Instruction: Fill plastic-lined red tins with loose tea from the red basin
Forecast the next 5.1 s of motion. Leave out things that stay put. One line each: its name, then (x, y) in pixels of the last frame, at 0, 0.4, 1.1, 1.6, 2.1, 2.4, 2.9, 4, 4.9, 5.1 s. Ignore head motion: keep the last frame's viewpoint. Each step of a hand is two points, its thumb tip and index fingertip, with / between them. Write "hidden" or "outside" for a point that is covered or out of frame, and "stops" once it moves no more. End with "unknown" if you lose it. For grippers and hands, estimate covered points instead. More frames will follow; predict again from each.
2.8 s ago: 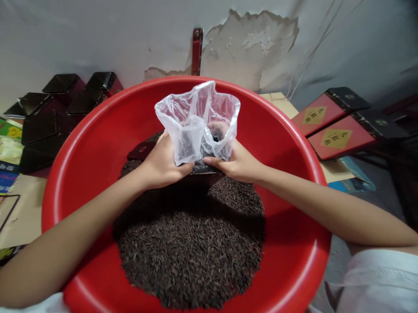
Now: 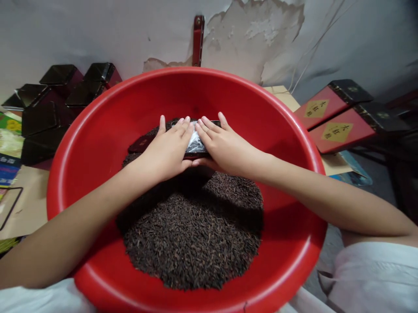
red tea tin: (198, 163) (195, 159) (201, 157) (199, 159) (200, 162) (198, 158) (199, 160) (200, 163) (198, 177) (206, 166)
black tin lid with gold emblem: (142, 143) (142, 143) (145, 138) (153, 83) (202, 133) (199, 132) (200, 133) (200, 137) (200, 151) (217, 148)
clear plastic liner bag: (195, 141) (191, 133) (199, 131) (199, 131) hidden hidden hidden hidden hidden hidden
left hand: (196, 156)/(197, 124) (154, 122)/(158, 103) (149, 142)/(144, 141) (133, 97)/(143, 81) (178, 130)/(186, 121) (173, 131)/(183, 115) (180, 123)/(184, 125) (186, 118)/(185, 132) (184, 119)/(186, 132) (221, 160)/(211, 117)
right hand: (191, 158)/(192, 127) (189, 159)/(193, 135) (213, 112)/(206, 112) (206, 113)/(202, 121) (220, 101)/(198, 113) (205, 119)/(200, 117) (210, 114)/(204, 121) (200, 128)/(206, 128) (209, 125)/(213, 138) (213, 128)/(205, 128)

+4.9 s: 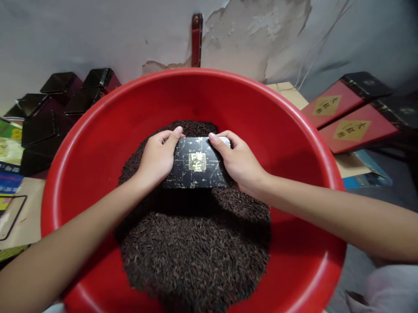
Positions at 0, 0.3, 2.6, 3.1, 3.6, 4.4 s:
red tea tin: (197, 187) (204, 174) (316, 103) (316, 99) (334, 105) (324, 113)
black tin lid with gold emblem: (197, 163) (209, 156) (341, 84) (340, 82) (354, 81) (341, 94)
left hand: (181, 126)/(185, 139) (222, 168)/(210, 122) (354, 104)/(352, 87) (351, 97)/(351, 82) (367, 95)/(375, 69) (127, 114)/(127, 109)
right hand: (208, 132)/(213, 144) (212, 134)/(204, 134) unknown

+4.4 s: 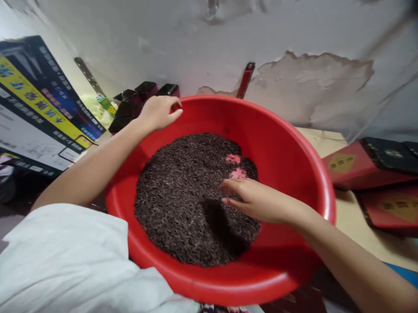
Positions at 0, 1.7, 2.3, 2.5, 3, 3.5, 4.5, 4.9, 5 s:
red tea tin: hidden (163, 129) (209, 135) (204, 141) (215, 138) (208, 141) (201, 146) stops
glossy black tin lid: hidden (144, 115) (204, 136) (199, 144) (181, 109) (179, 137) (172, 137) stops
right hand: (224, 198)/(221, 194) (162, 138)/(172, 125) (213, 156)/(213, 145) unknown

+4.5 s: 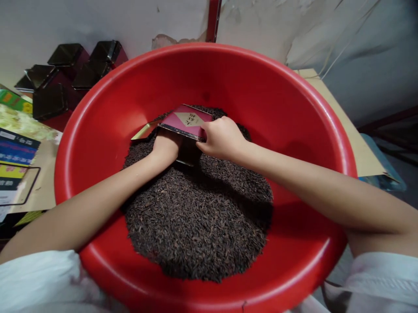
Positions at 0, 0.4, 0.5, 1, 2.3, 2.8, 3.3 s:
red tea tin: (185, 130) (184, 130) (185, 128) (197, 128) hidden hidden (191, 125)
clear plastic liner bag: hidden hidden hidden (172, 115) (180, 103) (199, 147) hidden
left hand: (178, 134)/(192, 128) (187, 140)/(193, 141) (196, 146)/(193, 150) (126, 71)/(130, 102) unknown
right hand: (198, 142)/(204, 140) (198, 141)/(206, 138) (199, 134)/(207, 133) (205, 122)/(205, 124) (209, 99)/(206, 77) (217, 155)/(192, 179) unknown

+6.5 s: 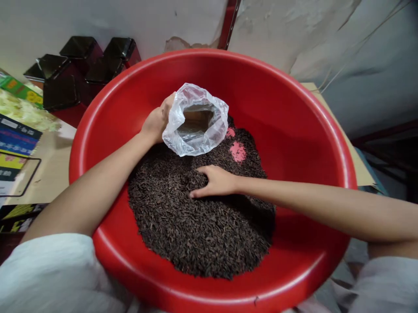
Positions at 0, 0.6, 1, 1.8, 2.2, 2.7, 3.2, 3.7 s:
clear plastic liner bag: hidden (203, 150) (199, 154) (200, 151) (200, 146) (203, 141) (201, 136) (200, 137)
right hand: (189, 197)/(193, 182) (225, 306)/(178, 225) (211, 259)/(182, 212) (203, 221)/(192, 197) (195, 143)/(197, 128) (191, 244)/(166, 179) (203, 236)/(186, 212) (202, 127)/(193, 127)

